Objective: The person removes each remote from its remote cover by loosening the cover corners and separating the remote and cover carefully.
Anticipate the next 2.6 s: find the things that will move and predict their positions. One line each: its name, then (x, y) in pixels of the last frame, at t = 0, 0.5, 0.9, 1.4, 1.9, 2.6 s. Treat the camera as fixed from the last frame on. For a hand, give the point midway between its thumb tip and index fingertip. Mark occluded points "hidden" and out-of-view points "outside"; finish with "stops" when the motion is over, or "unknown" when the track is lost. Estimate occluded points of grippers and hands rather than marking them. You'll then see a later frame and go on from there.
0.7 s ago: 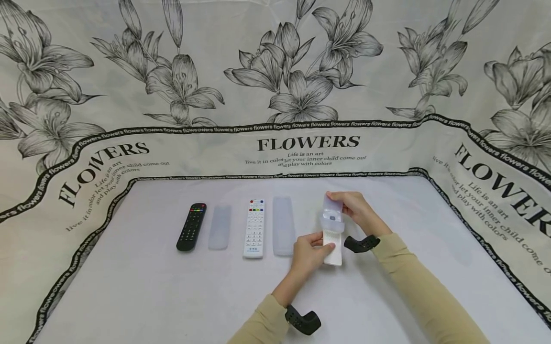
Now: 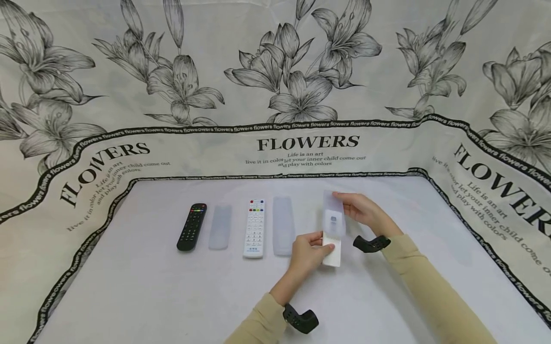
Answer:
small white remote: (332, 240) (332, 233) (333, 236) (336, 238) (334, 237) (327, 227)
translucent silicone remote cover: (334, 213) (333, 209) (334, 208) (337, 204) (338, 196) (349, 216)
right hand: (338, 195) (341, 202) (343, 200) (345, 196) (351, 185) (358, 202)

